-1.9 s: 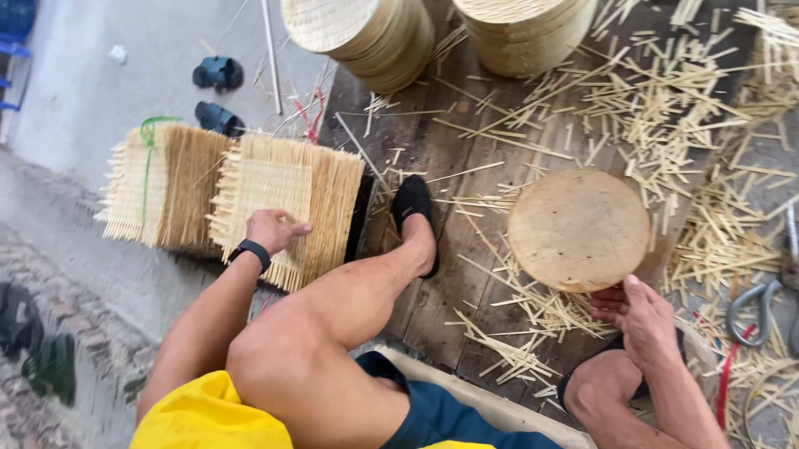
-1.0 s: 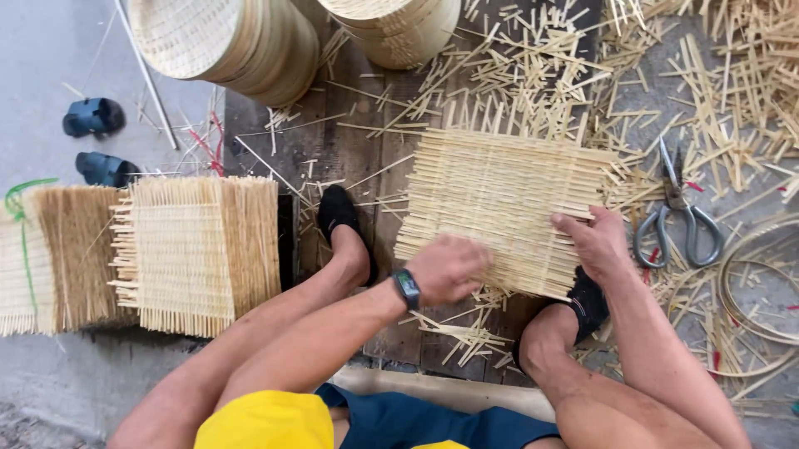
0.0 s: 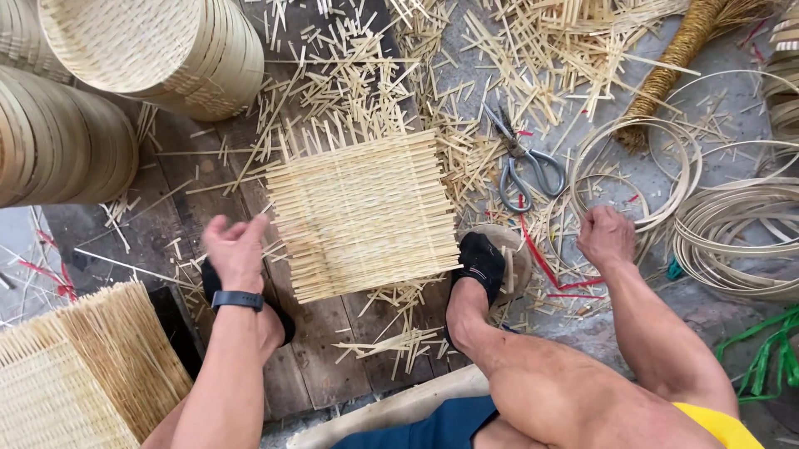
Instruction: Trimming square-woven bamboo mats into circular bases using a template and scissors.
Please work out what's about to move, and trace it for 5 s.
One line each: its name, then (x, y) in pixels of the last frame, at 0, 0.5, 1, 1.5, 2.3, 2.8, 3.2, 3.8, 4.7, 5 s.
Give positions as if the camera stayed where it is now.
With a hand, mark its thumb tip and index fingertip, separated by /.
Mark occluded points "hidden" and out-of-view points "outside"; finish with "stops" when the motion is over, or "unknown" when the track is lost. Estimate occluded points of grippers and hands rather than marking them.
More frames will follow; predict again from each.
woven bamboo mat: (362, 212) (362, 212) (362, 212) (362, 212) (362, 212) (362, 212) (362, 212) (362, 212) (338, 189) (331, 203)
thin bamboo hoop: (634, 172) (348, 345) outside outside outside (231, 284) (260, 290) (248, 303) (162, 174) (135, 166)
left hand: (265, 219)/(221, 216) (363, 162)/(380, 148) (302, 148)/(349, 222) (311, 150)/(356, 196) (225, 171)/(248, 176) (299, 227)/(292, 227) (306, 227)/(298, 224) (305, 223)/(299, 222) (324, 160)/(326, 156) (322, 156)/(324, 160)
right hand: (586, 222)/(589, 223) (530, 134)/(510, 131) (365, 221)/(348, 209) (360, 203)/(357, 182) (399, 133)/(397, 142) (404, 190)/(407, 176) (406, 187)/(412, 179) (412, 192)/(417, 182) (329, 273)/(317, 230) (328, 201)/(322, 178)

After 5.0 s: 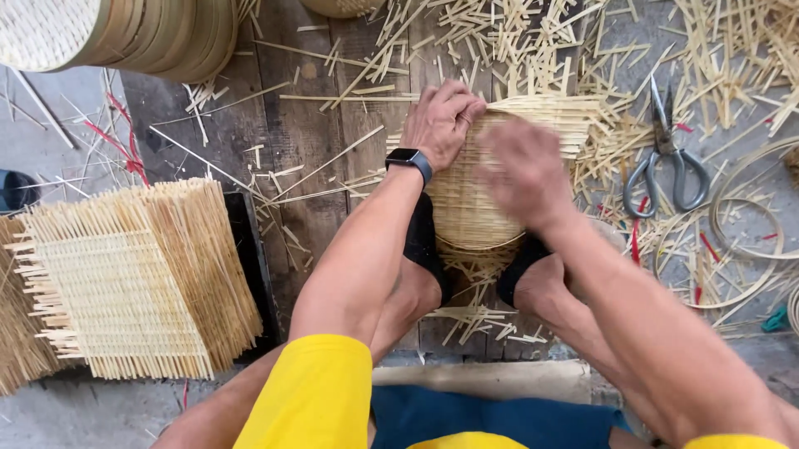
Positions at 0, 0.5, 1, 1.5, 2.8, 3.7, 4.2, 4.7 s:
round wooden template: hidden hidden hidden hidden (511, 137) (519, 163) (511, 167) (511, 164)
woven bamboo mat: (481, 175) (483, 179) (483, 174) (493, 193) (583, 125) (594, 156) (572, 162) (579, 158)
thin bamboo hoop: (477, 178) (474, 184) (472, 181) (476, 180) (510, 140) (518, 165) (510, 170) (510, 165)
large metal scissors: (665, 153) (665, 153) (665, 153) (665, 153) (624, 212) (605, 172) (590, 164) (598, 152)
left hand: (481, 108)/(475, 110) (471, 107)/(458, 120) (444, 111)/(430, 142) (459, 128)/(448, 122) (524, 173)/(501, 92) (536, 203)/(523, 112) (508, 214)/(525, 124) (530, 185)/(505, 113)
right hand: (475, 169)/(482, 142) (493, 118)/(494, 116) (509, 103)/(508, 142) (577, 113)/(572, 110) (607, 237)/(638, 219) (616, 178)/(627, 181) (603, 167)/(619, 171) (589, 167)/(621, 159)

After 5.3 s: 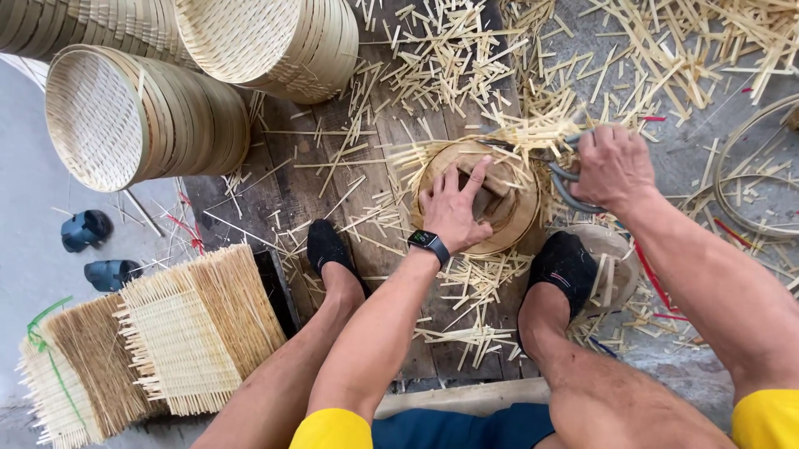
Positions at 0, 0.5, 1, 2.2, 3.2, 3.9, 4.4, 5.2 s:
round wooden template: (478, 196) (468, 197) (467, 197) (473, 192) (470, 200) (484, 218) (473, 221) (468, 218)
woven bamboo mat: (476, 191) (468, 191) (467, 192) (473, 188) (470, 201) (483, 216) (473, 220) (467, 218)
thin bamboo hoop: (478, 197) (468, 198) (467, 198) (473, 192) (470, 201) (483, 216) (473, 220) (467, 218)
large metal scissors: (553, 160) (569, 170) (559, 174) (554, 167) (580, 168) (633, 155) stops
left hand: (485, 226)/(487, 155) (488, 245)/(492, 166) (479, 234)/(499, 182) (492, 216)/(433, 159) (446, 235)/(482, 169) (497, 155)/(483, 156) (426, 197)/(421, 198) (427, 233)/(437, 236)
right hand: (571, 168)/(603, 148) (582, 165)/(607, 163) (582, 175)/(602, 166) (570, 173)/(596, 150) (587, 171)/(607, 171) (534, 189)/(538, 191) (530, 210)/(537, 211) (531, 219)/(528, 213)

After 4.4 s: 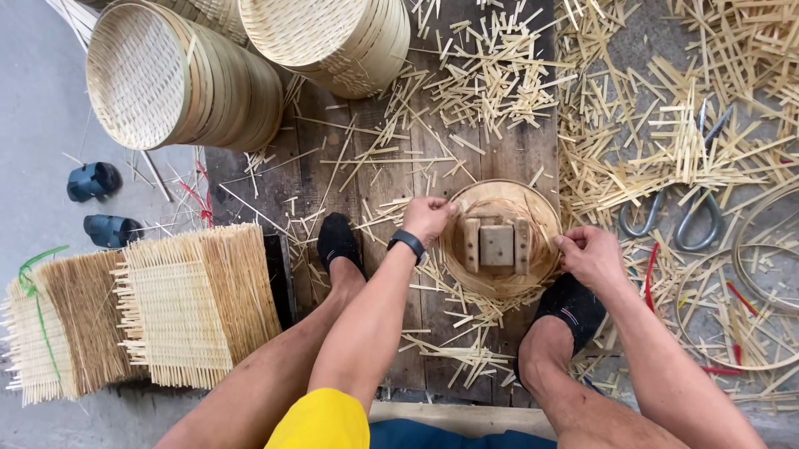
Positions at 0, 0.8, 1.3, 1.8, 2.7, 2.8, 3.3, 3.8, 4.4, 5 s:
round wooden template: (501, 239) (497, 235) (504, 213) (507, 200) (597, 230) (635, 206) (645, 215) (662, 239) stops
woven bamboo mat: (501, 238) (500, 233) (504, 210) (505, 195) (483, 202) (461, 180) (459, 170) outside outside outside
thin bamboo hoop: (501, 238) (500, 233) (504, 210) (505, 195) (483, 202) (461, 180) (459, 170) outside outside outside
left hand: (455, 207)/(449, 207) (451, 242)/(459, 247) (460, 244)/(466, 241) (457, 234)/(461, 226) (426, 185)/(443, 193) (394, 195)/(416, 187) (436, 232)/(454, 222) (315, 50)/(332, 41) (339, 93)/(316, 47) (311, 237)/(303, 233)
right hand: (556, 239)/(563, 242) (558, 248)/(555, 242) (542, 243)/(539, 242) (550, 225)/(585, 209) (637, 239)/(600, 215) (652, 222)/(640, 211) (603, 246)/(637, 230) (559, 302)/(562, 291) (570, 300)/(571, 288) (527, 226)/(544, 209)

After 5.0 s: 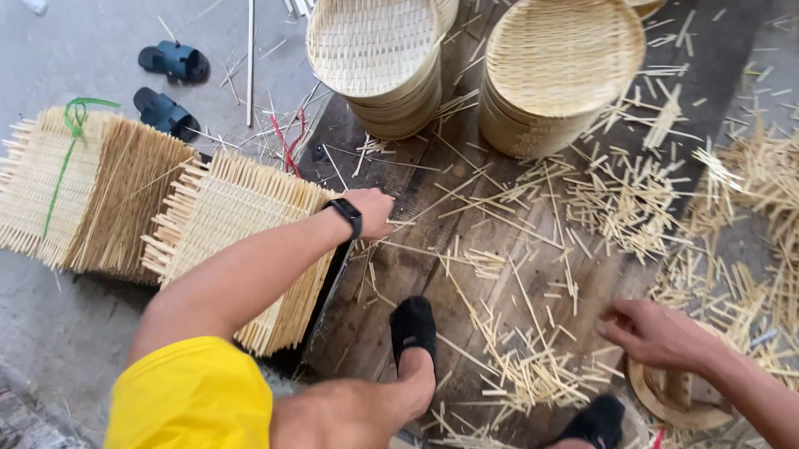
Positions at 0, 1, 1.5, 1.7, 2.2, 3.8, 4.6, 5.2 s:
woven bamboo mat: (564, 55) (564, 55) (564, 55) (552, 57) outside hidden hidden hidden
thin bamboo hoop: (564, 55) (564, 55) (564, 55) (553, 61) outside hidden hidden hidden
stack of yellowish bamboo trays: (553, 85) (553, 85) (553, 85) (544, 75) (505, 1) (500, 9) stops
stack of pale bamboo trays: (381, 62) (381, 64) (374, 50) (373, 35) stops
left hand: (388, 228)/(376, 219) (359, 152)/(355, 150) (339, 143)/(353, 142) (415, 188)/(370, 166) (445, 215)/(398, 169) (442, 215)/(400, 163) (389, 346)/(395, 312) (402, 295)/(411, 272)
right hand: (598, 326)/(605, 318) (451, 168)/(447, 174) (455, 167)/(450, 177) (554, 181)/(536, 188) (531, 75)/(514, 81) (561, 181)/(572, 154) unknown

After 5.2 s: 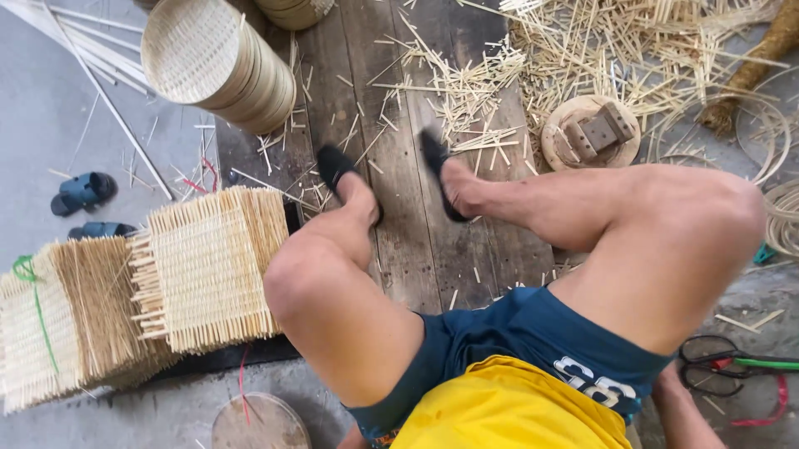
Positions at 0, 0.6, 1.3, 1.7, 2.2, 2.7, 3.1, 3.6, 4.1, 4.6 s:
round wooden template: (591, 135) (591, 135) (591, 135) (550, 146) (518, 121) (411, 171) (412, 169) (412, 169) hidden hidden
woven bamboo mat: hidden hidden hidden hidden hidden hidden (145, 316) (62, 286) (414, 153) (416, 150)
left hand: (358, 235)/(358, 223) (429, 105)/(421, 125) (475, 74)/(451, 120) (191, 225)/(182, 213) (423, 159)/(409, 153) (350, 185)/(335, 172) (214, 293)/(151, 295) (112, 257)/(106, 266) (424, 212)/(428, 185) (369, 175)/(360, 171)
right hand: (636, 319)/(641, 305) (652, 335)/(662, 328) (601, 272)/(633, 248) (527, 185)/(583, 129) (569, 126)/(529, 112) (444, 171)/(444, 164) (445, 220)/(446, 224) (461, 202)/(456, 208) (461, 153)/(463, 152) (486, 148)/(496, 140)

